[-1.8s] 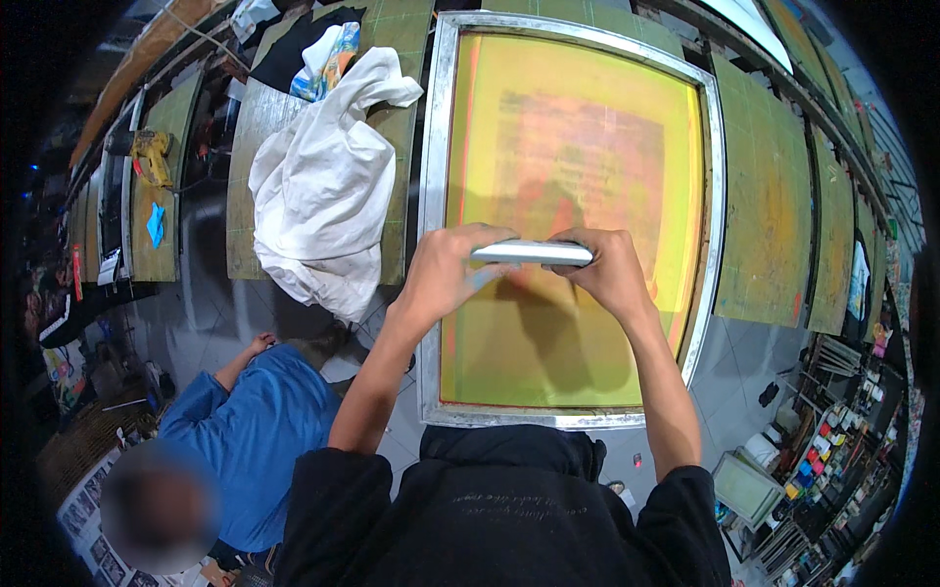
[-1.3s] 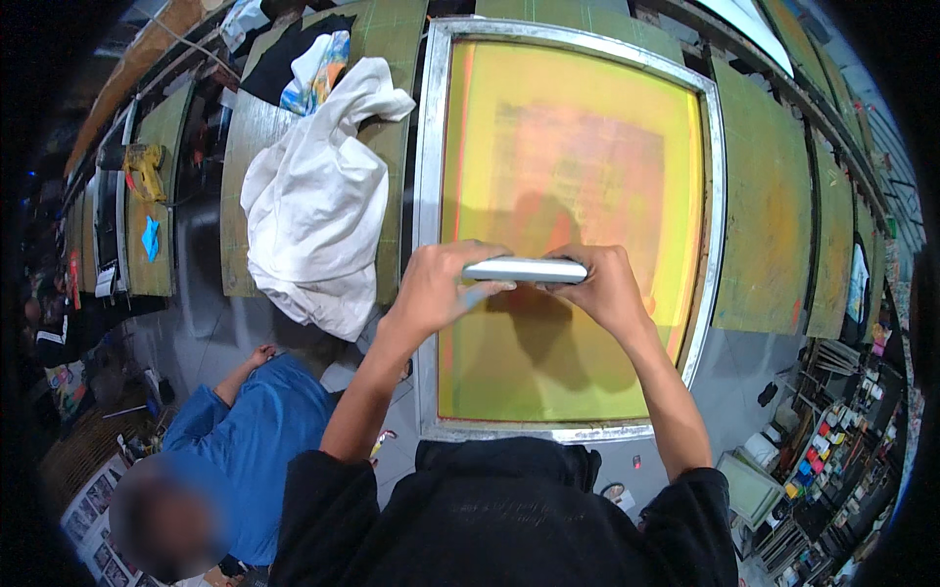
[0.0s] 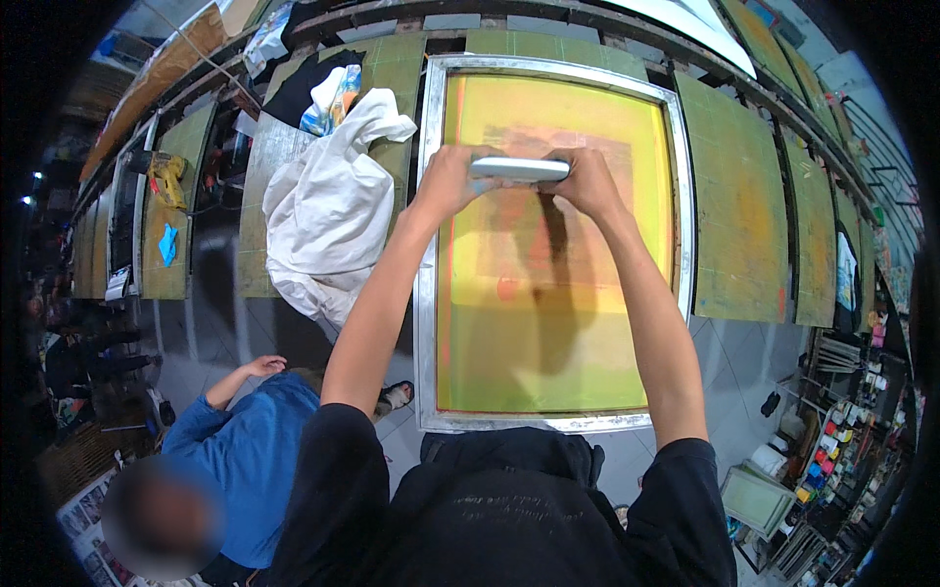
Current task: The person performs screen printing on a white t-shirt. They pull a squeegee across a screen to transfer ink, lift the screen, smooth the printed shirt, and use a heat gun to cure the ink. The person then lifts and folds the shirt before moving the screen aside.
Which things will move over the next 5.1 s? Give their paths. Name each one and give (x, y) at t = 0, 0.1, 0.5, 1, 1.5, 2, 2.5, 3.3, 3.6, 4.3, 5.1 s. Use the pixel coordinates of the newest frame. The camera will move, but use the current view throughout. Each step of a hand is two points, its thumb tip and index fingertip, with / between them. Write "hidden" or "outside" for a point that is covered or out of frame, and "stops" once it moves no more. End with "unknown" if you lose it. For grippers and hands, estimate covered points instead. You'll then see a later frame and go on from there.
metal-handled squeegee: (520, 170) (520, 186) (516, 262) (555, 368) (697, 357) (742, 335) (740, 297) (739, 279) stops
yellow printing screen with aluminium frame: (555, 239) (555, 239) (555, 239) (555, 239) (555, 239) (555, 239) (555, 239) (555, 239) (555, 239) (565, 237) (647, 229)
left hand: (500, 181)/(501, 158) (502, 198)/(500, 175) (498, 270)/(498, 247) (531, 367)/(536, 339) (492, 332)/(477, 302) (430, 302)/(403, 294) (427, 304)/(409, 296) (426, 304)/(409, 296) (431, 306)/(420, 298) (443, 302)/(443, 297) (506, 305)/(496, 288)
right hand: (542, 189)/(542, 172) (544, 203)/(541, 185) (541, 266)/(537, 251) (569, 361)/(569, 343) (684, 363)/(696, 355) (732, 349)/(731, 347) (737, 310)/(728, 307) (733, 290)/(730, 307) (731, 293)/(747, 309) (684, 327)/(672, 356) (739, 357)/(719, 378)

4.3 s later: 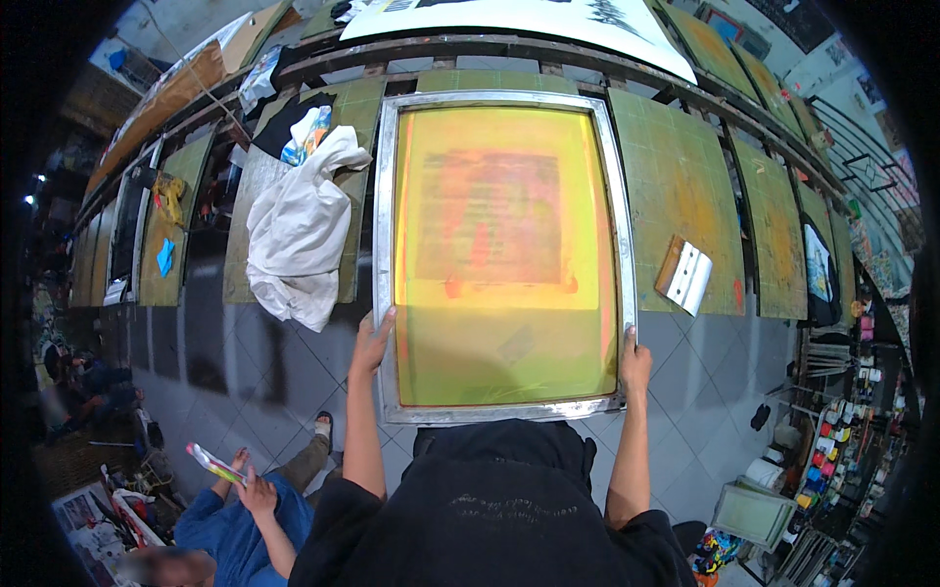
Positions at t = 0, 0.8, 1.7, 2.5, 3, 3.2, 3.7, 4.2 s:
yellow printing screen with aluminium frame: (505, 249) (572, 229) (747, 279) (766, 262) (759, 252) stops
left hand: (393, 309)/(397, 308) (431, 296)/(428, 287) (704, 295)/(690, 294) (746, 285)/(725, 284) (734, 279)/(714, 281) (736, 278)/(713, 278) (741, 281)/(716, 281) (738, 286)/(718, 276)
right hand: (631, 326)/(626, 358) (691, 348)/(675, 374) (789, 363)/(775, 379) (802, 328)/(793, 345) (802, 307)/(794, 322) (801, 305)/(794, 315) (804, 305)/(798, 316) (807, 306)/(802, 315)

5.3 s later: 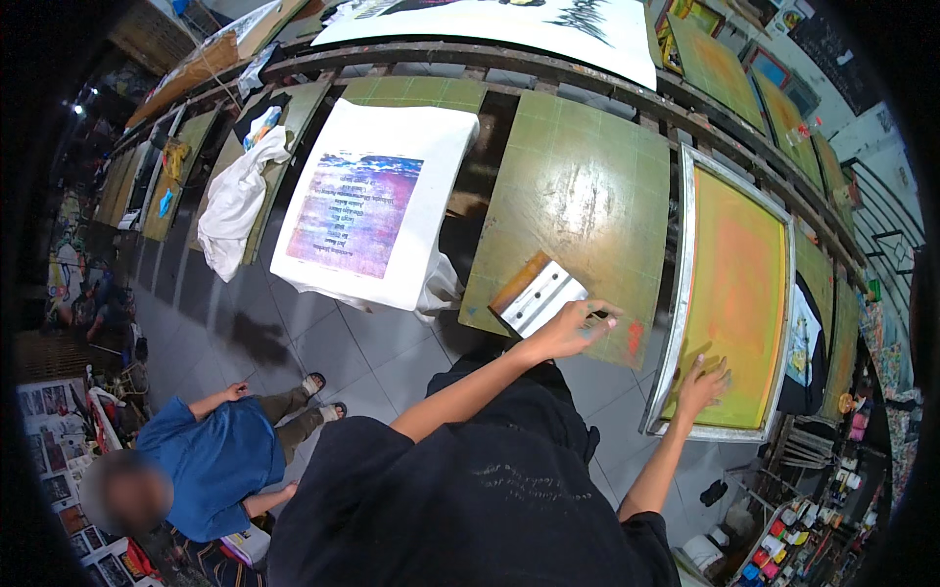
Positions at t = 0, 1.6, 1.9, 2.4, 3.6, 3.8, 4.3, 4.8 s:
metal-handled squeegee: (538, 298) (548, 299) (557, 305) (565, 293) (535, 286) stops
left hand: (613, 323)/(615, 316) (447, 260)/(451, 257) (424, 258)/(432, 253) (360, 265)/(363, 262) (323, 276)/(327, 253) (322, 274)/(328, 254) (320, 267)/(328, 253) (325, 249)/(332, 231)
right hand: (700, 358)/(726, 360) (548, 298)/(591, 292) (556, 300)/(606, 305) (571, 284)/(603, 279) (386, 289)/(384, 262) (383, 289)/(383, 263) (377, 265)/(378, 245) (386, 252)/(382, 224)

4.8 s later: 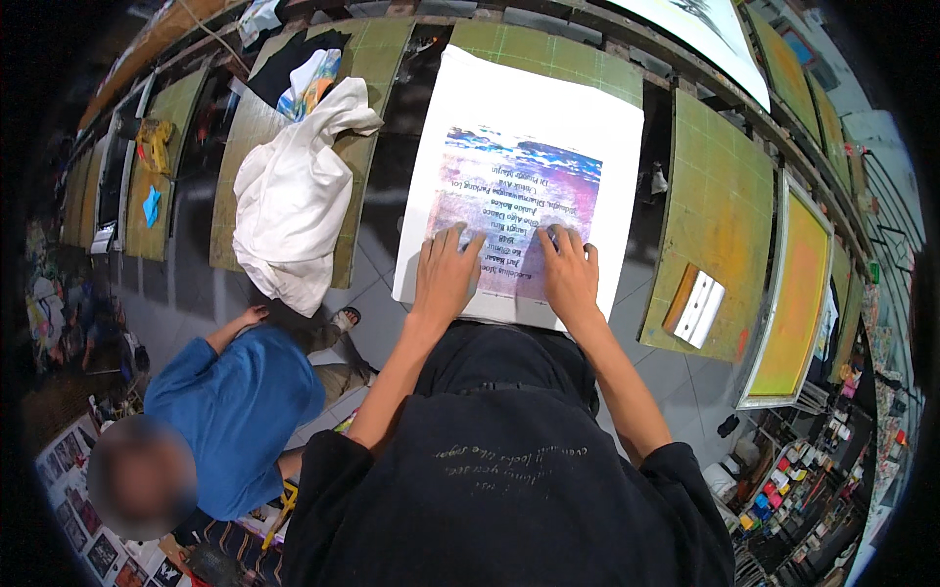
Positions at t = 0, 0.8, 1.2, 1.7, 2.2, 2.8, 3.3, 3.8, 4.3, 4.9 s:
left hand: (471, 262)/(480, 238) (476, 213)/(492, 187) (476, 202)/(490, 179) (473, 176)/(490, 153) (477, 165)/(495, 143) (458, 174)/(478, 147) (446, 191)/(466, 166) (446, 226)/(461, 198) (455, 269)/(468, 241) (455, 287)/(468, 261)
right hand: (550, 263)/(545, 230) (552, 216)/(551, 187) (555, 212)/(552, 184) (539, 192)/(537, 164) (557, 181)/(557, 157) (577, 192)/(579, 167) (582, 214)/(582, 185) (575, 242)/(571, 212) (558, 278)/(557, 248) (547, 292)/(547, 261)

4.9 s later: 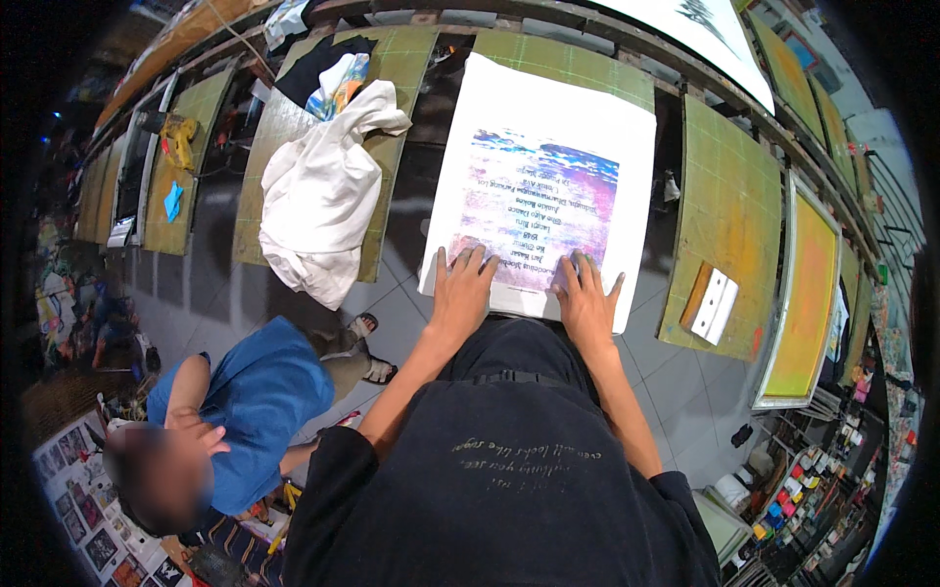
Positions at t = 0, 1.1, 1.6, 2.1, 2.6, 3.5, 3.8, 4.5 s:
left hand: (480, 282)/(493, 258) (465, 301)/(474, 272) (462, 292)/(466, 263) (480, 247)/(485, 226) (486, 230)/(494, 214) (487, 181)/(496, 157) (484, 183)/(494, 160) (480, 160)/(493, 140)
right hand: (569, 289)/(569, 258) (570, 313)/(573, 288) (572, 302)/(576, 273) (567, 260)/(574, 233) (571, 247)/(579, 223) (578, 198)/(590, 173) (578, 200)/(588, 174) (584, 189)/(593, 162)

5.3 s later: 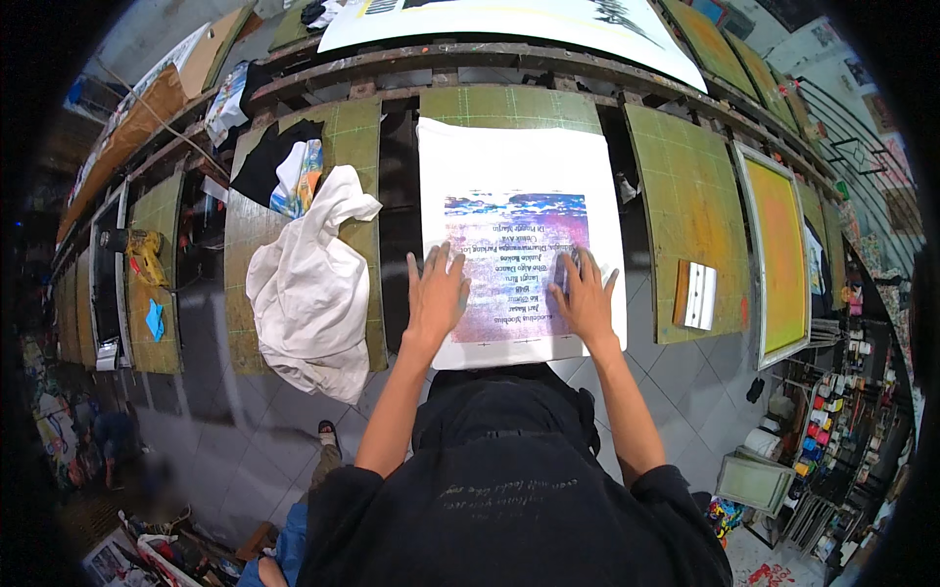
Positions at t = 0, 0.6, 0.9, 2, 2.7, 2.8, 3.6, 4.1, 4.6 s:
left hand: (466, 283)/(461, 258) (483, 321)/(475, 293) (491, 351)/(480, 326) (504, 351)/(496, 329) (499, 355)/(495, 330) (491, 355)/(484, 329) (469, 337)/(451, 307) (485, 339)/(464, 309) (485, 337)/(465, 308)
right hand: (554, 286)/(568, 254) (557, 322)/(569, 291) (555, 343)/(564, 311) (558, 344)/(562, 315) (555, 351)/(565, 316) (559, 349)/(569, 314) (572, 332)/(585, 300) unknown

